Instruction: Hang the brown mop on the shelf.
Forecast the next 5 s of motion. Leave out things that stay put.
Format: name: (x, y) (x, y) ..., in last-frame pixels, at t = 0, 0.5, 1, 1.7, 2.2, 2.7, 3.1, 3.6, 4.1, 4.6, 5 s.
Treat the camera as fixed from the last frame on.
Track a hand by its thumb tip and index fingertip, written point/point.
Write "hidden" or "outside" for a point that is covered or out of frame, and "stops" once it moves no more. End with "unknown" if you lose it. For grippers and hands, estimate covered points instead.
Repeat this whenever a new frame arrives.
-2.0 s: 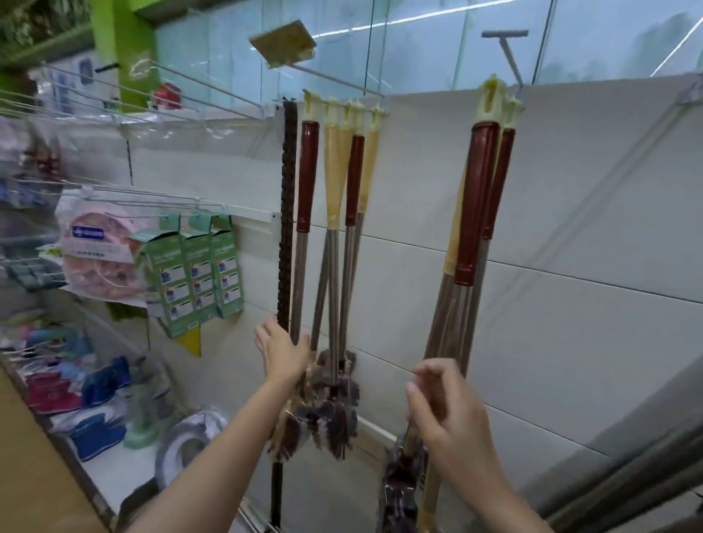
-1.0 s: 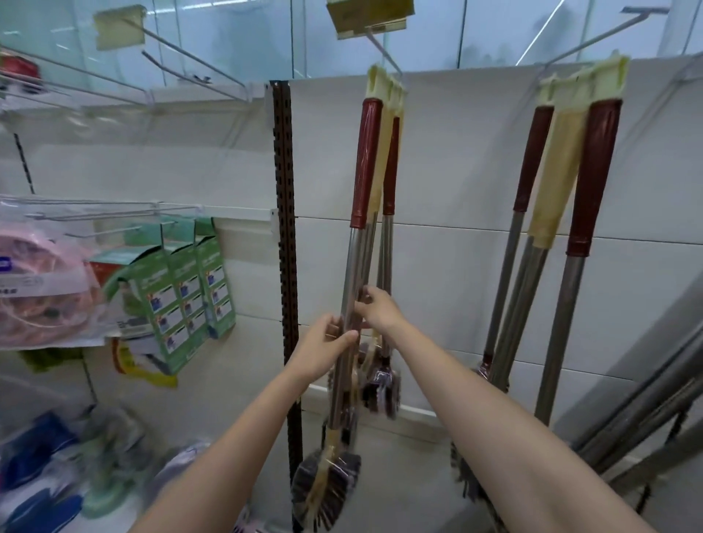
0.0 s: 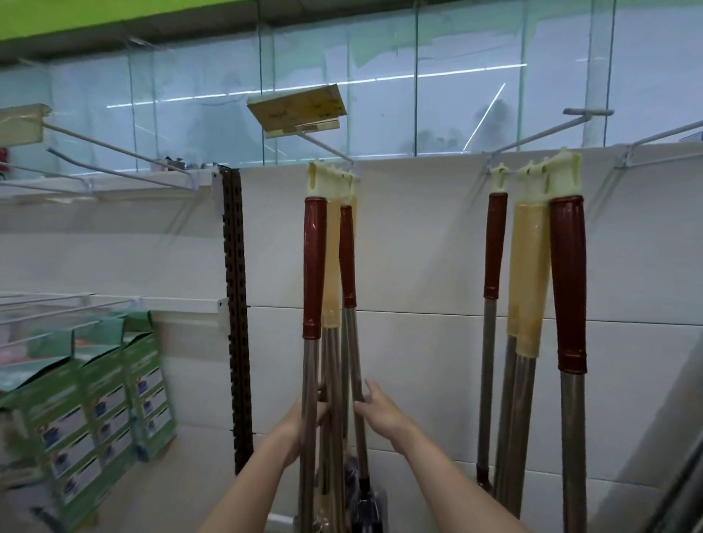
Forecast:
long brush mop with reddish-brown grip and dark head: (355, 363) hidden hidden hidden outside outside outside outside outside (276, 417) (298, 355)
left hand: (342, 394)/(352, 387) (338, 426)/(347, 420) (296, 447)/(319, 449) outside outside outside outside unknown
right hand: (356, 404)/(360, 381) (330, 414)/(316, 422) (323, 424)/(341, 415) outside outside outside outside outside (193, 504)/(239, 450) (290, 310)/(298, 298) (297, 234)/(313, 238)

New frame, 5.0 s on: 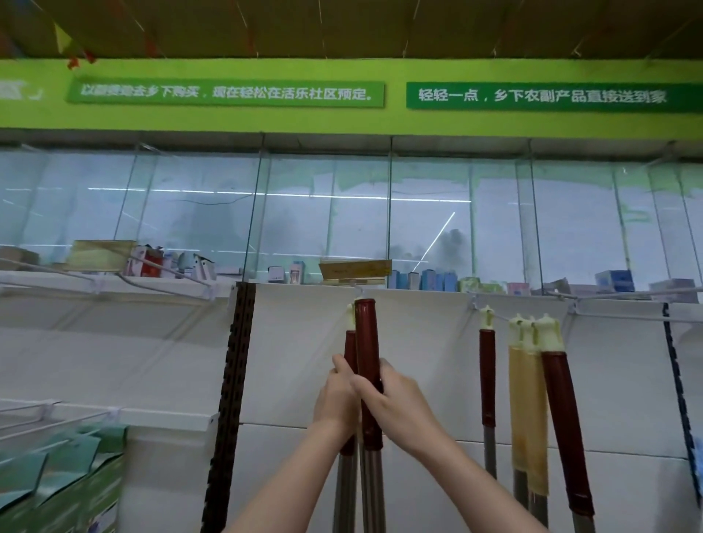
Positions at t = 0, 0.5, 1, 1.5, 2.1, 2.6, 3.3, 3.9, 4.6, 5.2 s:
long brush mop with reddish-brown grip and dark head: (373, 500) (356, 497) (347, 494) outside outside outside outside outside outside outside
left hand: (365, 367)/(356, 375) (353, 374)/(345, 374) (331, 327)/(350, 331) (367, 350)/(372, 330) (363, 432)/(361, 422) (362, 483)/(360, 468) outside outside outside outside
right hand: (349, 369)/(354, 369) (332, 356)/(352, 350) (328, 332)/(342, 341) (342, 418)/(327, 425) (346, 515)/(333, 472) outside/(340, 516) outside outside outside outside

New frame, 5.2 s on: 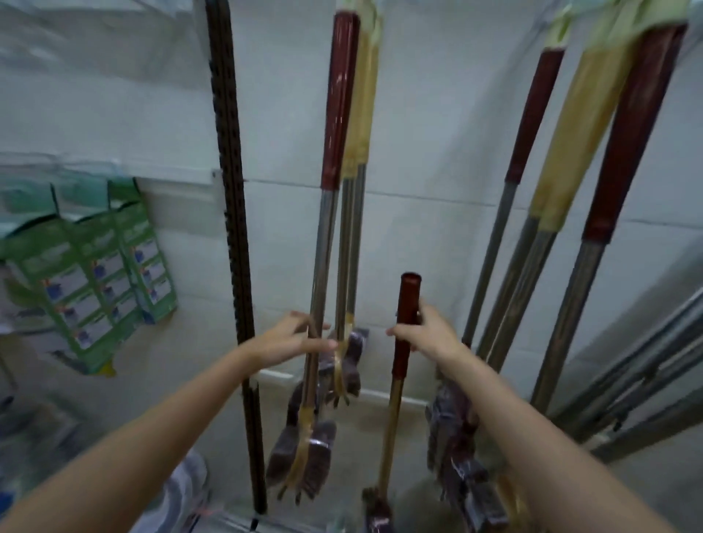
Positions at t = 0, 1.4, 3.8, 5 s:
long brush mop with reddish-brown grip and dark head: (394, 407) (320, 285) (261, 508) outside
left hand: (340, 344)/(334, 331) (348, 188)/(329, 183) (260, 506)/(262, 501) outside
right hand: (387, 329)/(394, 308) (328, 205)/(332, 204) (233, 494)/(252, 457) outside

